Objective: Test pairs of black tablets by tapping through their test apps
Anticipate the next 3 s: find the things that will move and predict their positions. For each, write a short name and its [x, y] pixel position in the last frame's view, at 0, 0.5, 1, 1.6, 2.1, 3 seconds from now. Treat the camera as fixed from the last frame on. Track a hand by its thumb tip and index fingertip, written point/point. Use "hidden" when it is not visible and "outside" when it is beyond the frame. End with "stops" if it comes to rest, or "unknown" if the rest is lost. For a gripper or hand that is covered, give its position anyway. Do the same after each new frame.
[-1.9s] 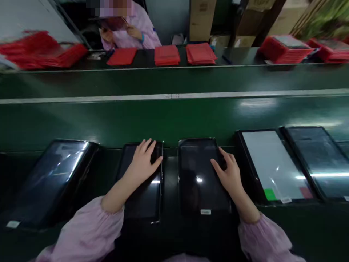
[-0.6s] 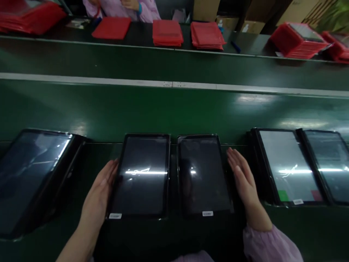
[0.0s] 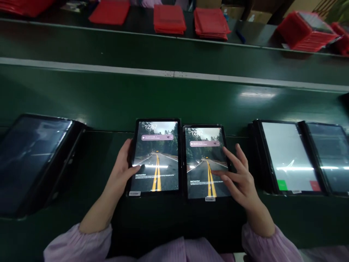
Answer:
black tablet: [156, 156] [156, 155] [156, 149] stops
left hand: [140, 160]/[130, 137] [132, 128]/[131, 117] [139, 157]/[128, 137] [147, 161]/[125, 137] [142, 173]/[127, 139] [135, 175]/[127, 142]
right hand: [219, 171]/[209, 169] [233, 163]/[231, 148] [228, 179]/[228, 162] [218, 186]/[207, 180] [207, 192]/[200, 188] [207, 190]/[200, 189]

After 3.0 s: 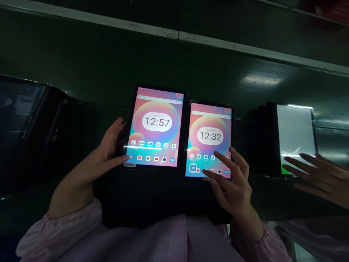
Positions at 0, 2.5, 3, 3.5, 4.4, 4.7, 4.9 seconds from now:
right hand: [211, 174]/[203, 172] [230, 141]/[220, 136] [229, 140]/[218, 135] [166, 125]/[165, 123] [157, 130]/[156, 138] [170, 124]/[167, 124] [173, 124]/[171, 128]

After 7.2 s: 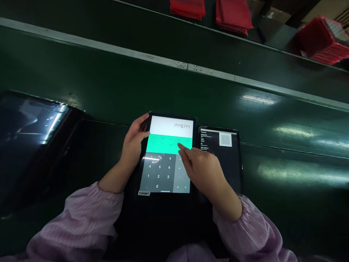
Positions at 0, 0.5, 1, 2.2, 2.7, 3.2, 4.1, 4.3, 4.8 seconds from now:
right hand: [180, 151]/[176, 145] [187, 158]/[191, 174] [188, 160]/[192, 176] [186, 157]/[190, 174] [182, 151]/[179, 151] [182, 152]/[179, 151] [227, 145]/[219, 158] [229, 147]/[220, 154] [223, 151]/[214, 158]

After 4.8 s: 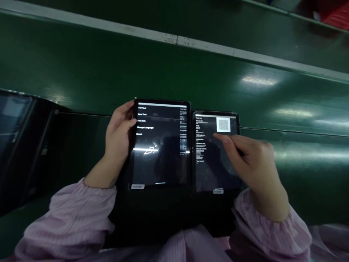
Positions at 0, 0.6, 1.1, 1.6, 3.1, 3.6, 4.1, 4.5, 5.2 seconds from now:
black tablet: [161, 144] [161, 142] [162, 143] [162, 143] [195, 147] [269, 151] stops
black tablet: [217, 152] [217, 152] [217, 152] [217, 152] [255, 158] [341, 174] stops
black tablet: [14, 146] [14, 146] [14, 146] [14, 146] [14, 146] [14, 146] outside [63, 151] [182, 159]
black tablet: hidden hidden hidden hidden hidden hidden hidden [83, 159] [71, 154]
left hand: [138, 118]/[134, 103] [135, 121]/[133, 102] [142, 120]/[131, 101] [140, 112]/[132, 99] [160, 148]/[165, 130] [241, 144]/[238, 130] outside [4, 150]/[20, 146] [106, 118]/[97, 98]
right hand: [221, 136]/[211, 145] [206, 138]/[211, 156] [217, 130]/[208, 131] [222, 127]/[212, 130] [284, 163]/[269, 155] unknown

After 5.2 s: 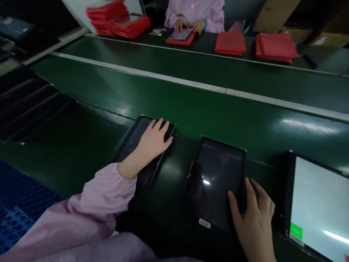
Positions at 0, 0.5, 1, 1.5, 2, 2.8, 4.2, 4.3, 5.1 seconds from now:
black tablet: [215, 185] [218, 185] [223, 188] [226, 189] [253, 182] stops
black tablet: [143, 154] [151, 155] [165, 163] [180, 172] [201, 167] stops
left hand: [169, 136]/[167, 123] [177, 133]/[176, 123] unknown
right hand: [228, 192]/[237, 179] [241, 173]/[247, 162] [249, 185]/[259, 167] [251, 216]/[268, 195] [281, 202]/[287, 185] [286, 221]/[275, 229] [244, 188]/[232, 179] [235, 186]/[226, 177] [245, 182]/[235, 177]

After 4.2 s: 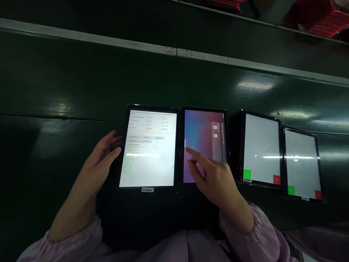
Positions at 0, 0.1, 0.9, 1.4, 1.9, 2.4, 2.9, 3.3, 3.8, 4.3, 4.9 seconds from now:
right hand: [191, 158]/[183, 152] [184, 159]/[178, 151] [192, 152]/[186, 149] [189, 153]/[184, 149] [193, 152]/[187, 147] [189, 153]/[184, 146] [199, 150]/[191, 144] [209, 161]/[201, 159] [214, 162]/[207, 164] [218, 164]/[209, 157] [216, 166]/[207, 163]

